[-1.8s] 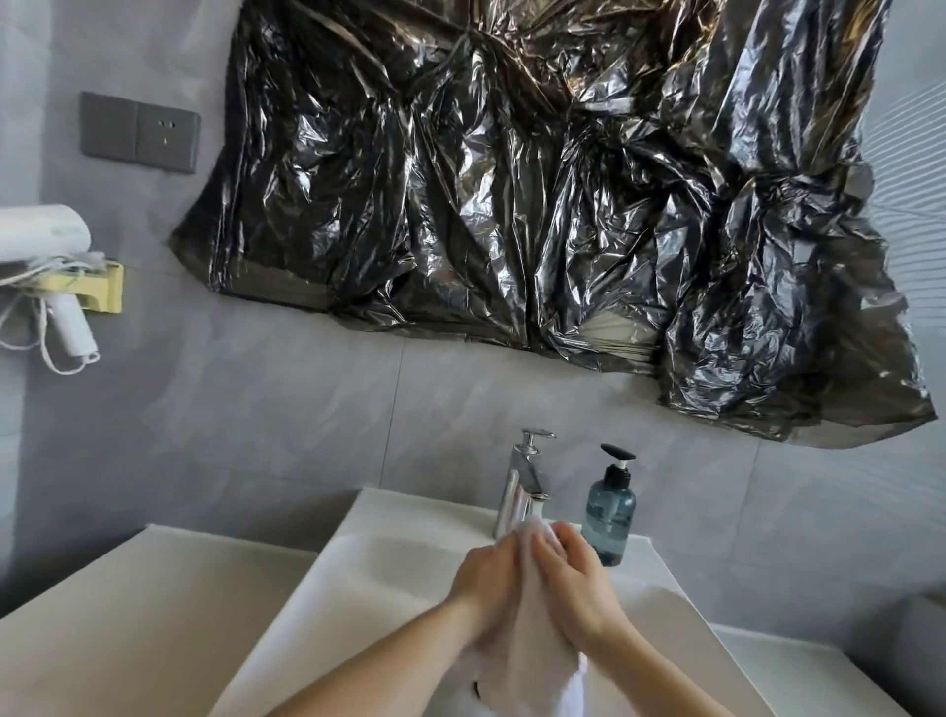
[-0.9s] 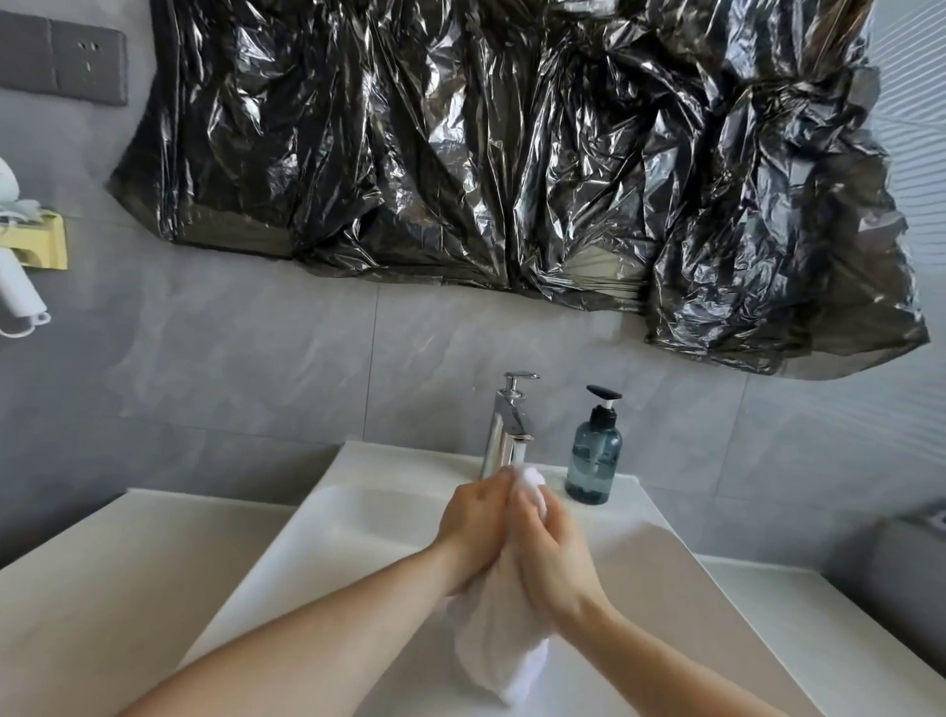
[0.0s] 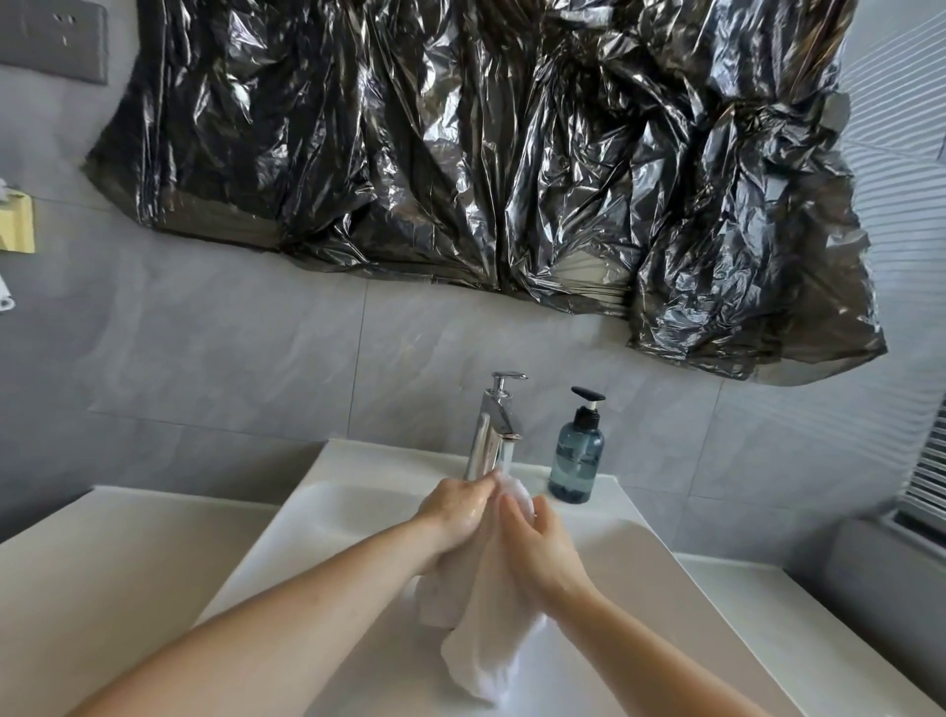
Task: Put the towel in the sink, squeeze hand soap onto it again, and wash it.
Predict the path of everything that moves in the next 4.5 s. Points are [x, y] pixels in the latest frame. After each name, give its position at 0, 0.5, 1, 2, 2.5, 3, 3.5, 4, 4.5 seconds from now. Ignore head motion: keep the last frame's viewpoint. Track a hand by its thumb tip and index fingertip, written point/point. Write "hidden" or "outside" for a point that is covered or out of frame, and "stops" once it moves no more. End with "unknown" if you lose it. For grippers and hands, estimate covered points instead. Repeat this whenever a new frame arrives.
white towel: [485, 591] [499, 581] [486, 569] [478, 574] [478, 592] [471, 601] [468, 567] [488, 548] [491, 559]
left hand: [505, 465]/[501, 506] [480, 556]/[467, 515] [484, 470]/[485, 506] [490, 465]/[493, 496] [480, 494]/[463, 514] [437, 623]/[438, 570] [472, 460]/[486, 497] [491, 468]/[497, 489] [468, 484]/[444, 521]
right hand: [501, 492]/[507, 518] [534, 544]/[532, 551] [511, 491]/[504, 501] [497, 489]/[489, 498] [498, 513]/[512, 523] [486, 585]/[506, 562] [484, 492]/[491, 512] [516, 492]/[522, 505] [523, 509]/[535, 515]

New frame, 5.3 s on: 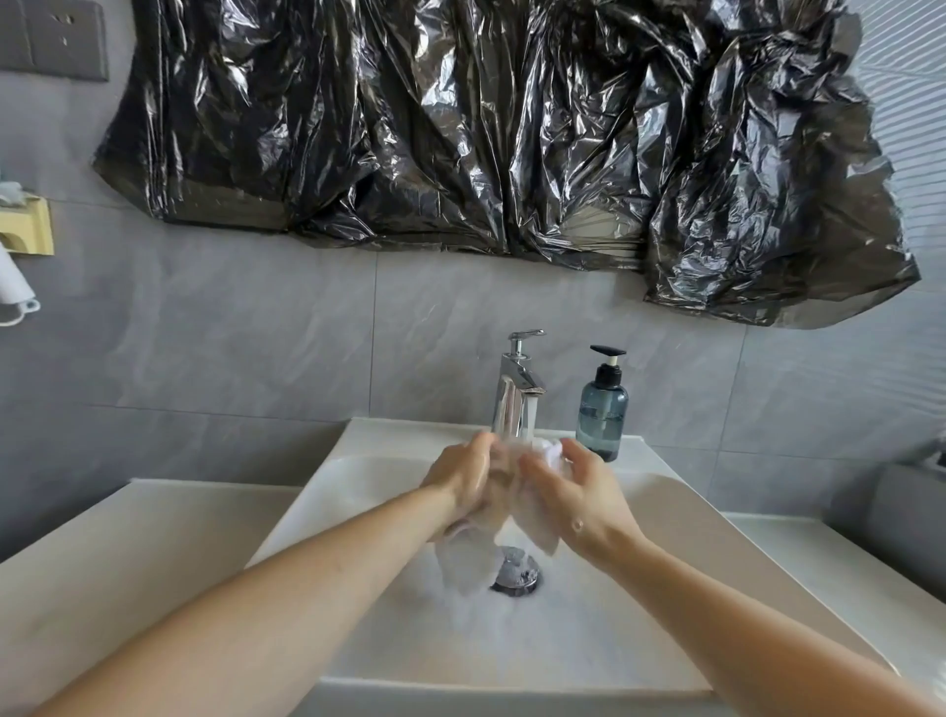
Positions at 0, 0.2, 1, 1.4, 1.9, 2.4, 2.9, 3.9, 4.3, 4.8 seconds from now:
white towel: [500, 514] [510, 508] [513, 501] [503, 503] [505, 512] [515, 502] [499, 564] [519, 509] [531, 532] [524, 501]
left hand: [495, 435]/[508, 472] [525, 456]/[524, 481] [522, 429]/[537, 454] [525, 432]/[526, 459] [528, 443]/[534, 463] [492, 431]/[467, 473] [500, 509]/[485, 496] [501, 444]/[499, 468] [520, 471]/[522, 487] [471, 420]/[464, 433]
right hand: [526, 456]/[533, 477] [524, 446]/[536, 463] [541, 439]/[529, 448] [521, 449]/[512, 457] [529, 444]/[516, 454] [583, 443]/[574, 486] [544, 537]/[543, 520] [539, 451]/[542, 468] [550, 454]/[539, 480] [588, 444]/[587, 478]

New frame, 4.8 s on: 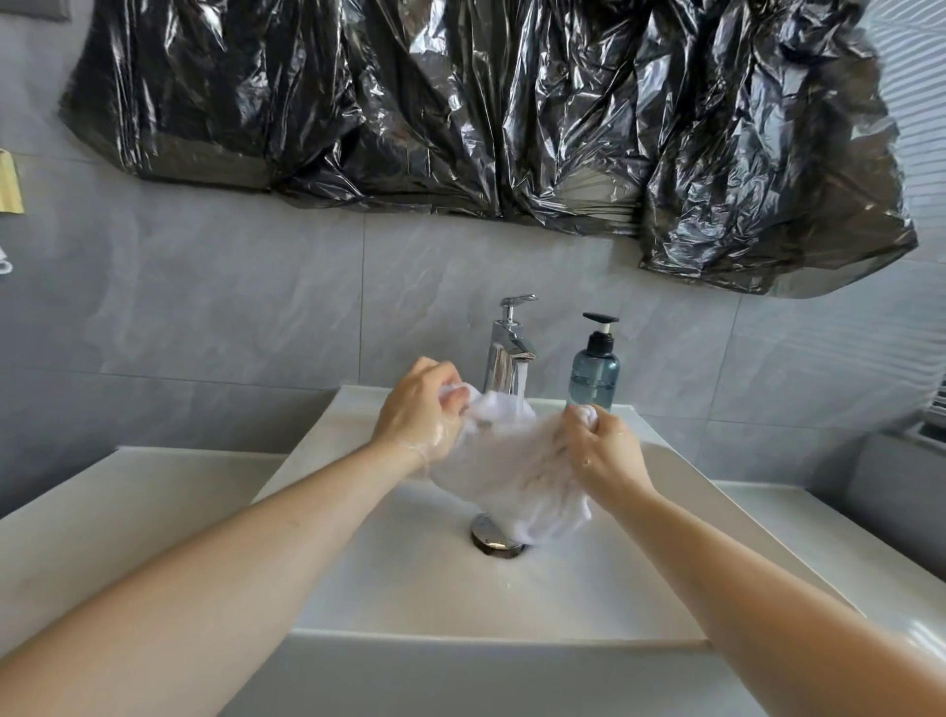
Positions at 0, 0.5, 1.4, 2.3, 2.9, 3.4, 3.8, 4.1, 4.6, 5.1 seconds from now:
white towel: [513, 466] [500, 510] [500, 504] [531, 483] [519, 464] [496, 526] [498, 469] [491, 473] [493, 490] [499, 478]
left hand: [461, 386]/[453, 399] [490, 454]/[475, 409] [521, 417]/[505, 438] [520, 409]/[511, 445] [497, 384]/[458, 418] [495, 549]/[488, 480] [502, 406]/[500, 429] [490, 394]/[510, 416] [503, 398]/[509, 420] [524, 397]/[535, 416]
right hand: [578, 410]/[576, 443] [524, 479]/[534, 452] [500, 416]/[502, 438] [551, 402]/[538, 427] [576, 396]/[573, 413] [538, 505]/[547, 487] [536, 404]/[539, 440] [502, 384]/[506, 398] [499, 404]/[496, 410] [528, 392]/[532, 412]

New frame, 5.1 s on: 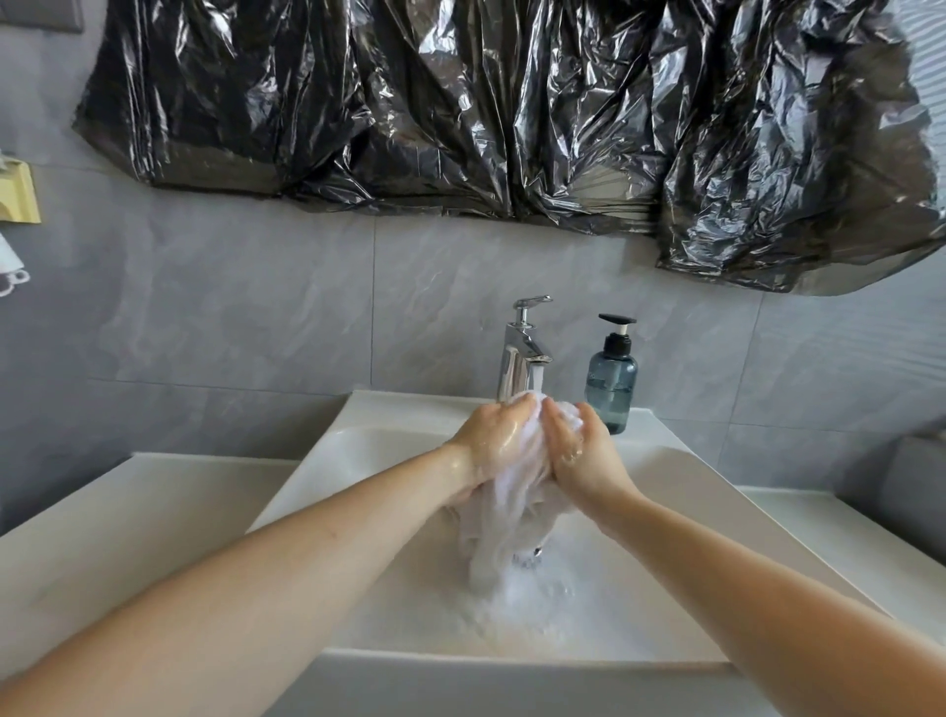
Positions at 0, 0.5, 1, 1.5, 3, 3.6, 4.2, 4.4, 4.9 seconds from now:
white towel: [514, 485] [496, 513] [497, 489] [510, 526] [517, 488] [502, 535] [529, 471] [513, 466] [525, 461]
left hand: [540, 401]/[551, 421] [460, 460]/[501, 434] [484, 471]/[494, 455] [503, 559]/[482, 516] [515, 438]/[491, 464] [467, 552]/[484, 496] [524, 413]/[517, 433] [514, 415]/[527, 429] [527, 404]/[545, 422]
right hand: [543, 396]/[548, 417] [533, 454]/[555, 423] [532, 463]/[529, 470] [519, 536]/[545, 466] [586, 434]/[574, 435] [520, 531]/[546, 490] [534, 435]/[530, 444] [521, 427]/[513, 421] [536, 404]/[524, 425]

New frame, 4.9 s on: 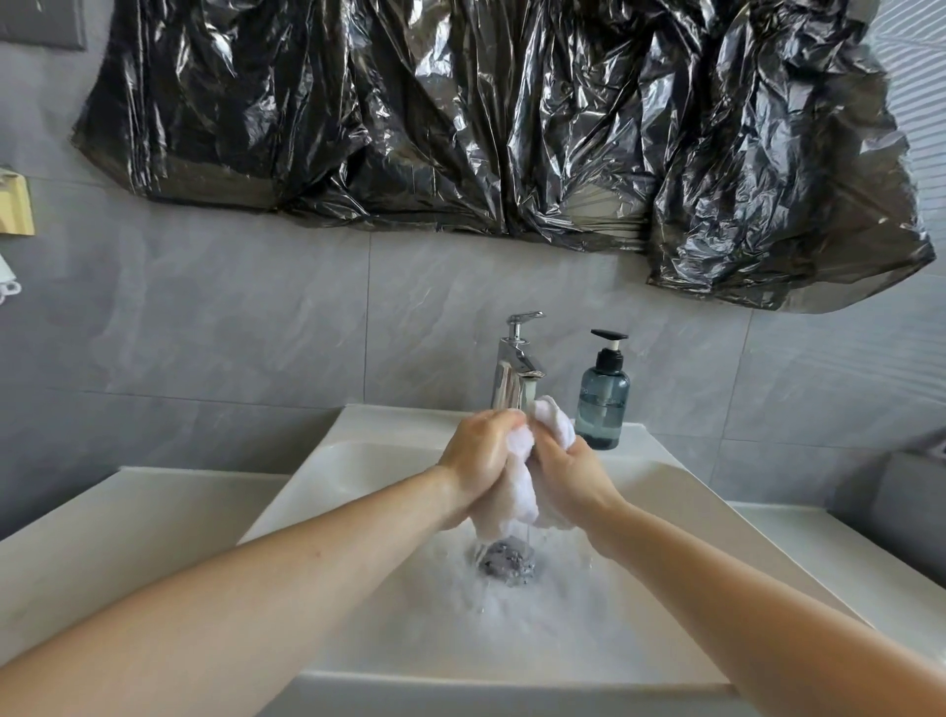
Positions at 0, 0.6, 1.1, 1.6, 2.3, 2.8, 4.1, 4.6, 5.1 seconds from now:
white towel: [517, 476] [525, 485] [513, 496] [489, 534] [529, 494] [523, 537] [526, 502] [524, 466] [502, 552]
left hand: [519, 419]/[537, 437] [490, 460]/[498, 455] [455, 425]/[467, 427] [467, 489]/[489, 493] [468, 461]/[497, 431] [465, 546]/[489, 506] [546, 441]/[558, 466] [467, 397]/[463, 433] [500, 491]/[487, 505]
right hand: [528, 419]/[516, 440] [540, 455]/[564, 468] [580, 444]/[573, 449] [522, 546]/[529, 512] [575, 456]/[593, 456] [551, 520]/[560, 510] [546, 447]/[546, 440] [579, 431]/[548, 435] [548, 493]/[541, 499]

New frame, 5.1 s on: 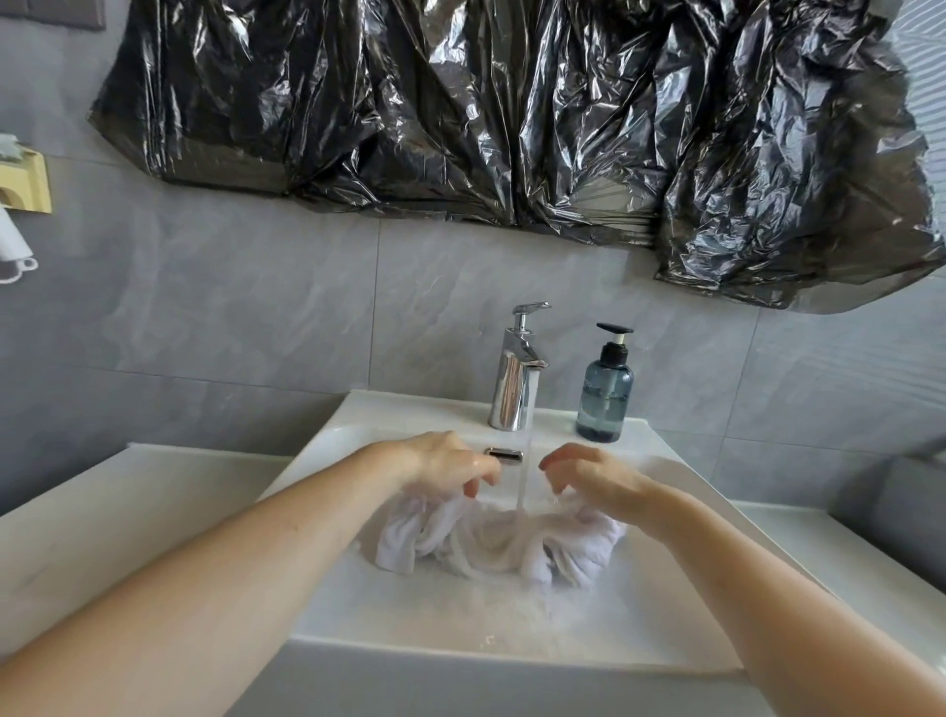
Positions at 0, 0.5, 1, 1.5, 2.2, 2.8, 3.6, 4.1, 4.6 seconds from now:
white towel: [500, 538] [524, 509] [515, 471] [522, 462] [518, 461] [512, 510] [517, 487] [522, 467] [503, 533]
left hand: [500, 479]/[487, 492] [476, 470]/[472, 479] [515, 420]/[522, 445] [531, 416]/[539, 424] [496, 399]/[503, 414] [476, 515]/[492, 480] [513, 430]/[503, 456] [469, 443]/[498, 416] [474, 547]/[458, 511]
right hand: [548, 483]/[540, 488] [550, 473]/[557, 493] [530, 425]/[544, 442] [537, 403]/[526, 418] [542, 421]/[542, 433] [537, 525]/[523, 489] [528, 458]/[536, 463] [573, 448]/[568, 434] [545, 546]/[550, 527]

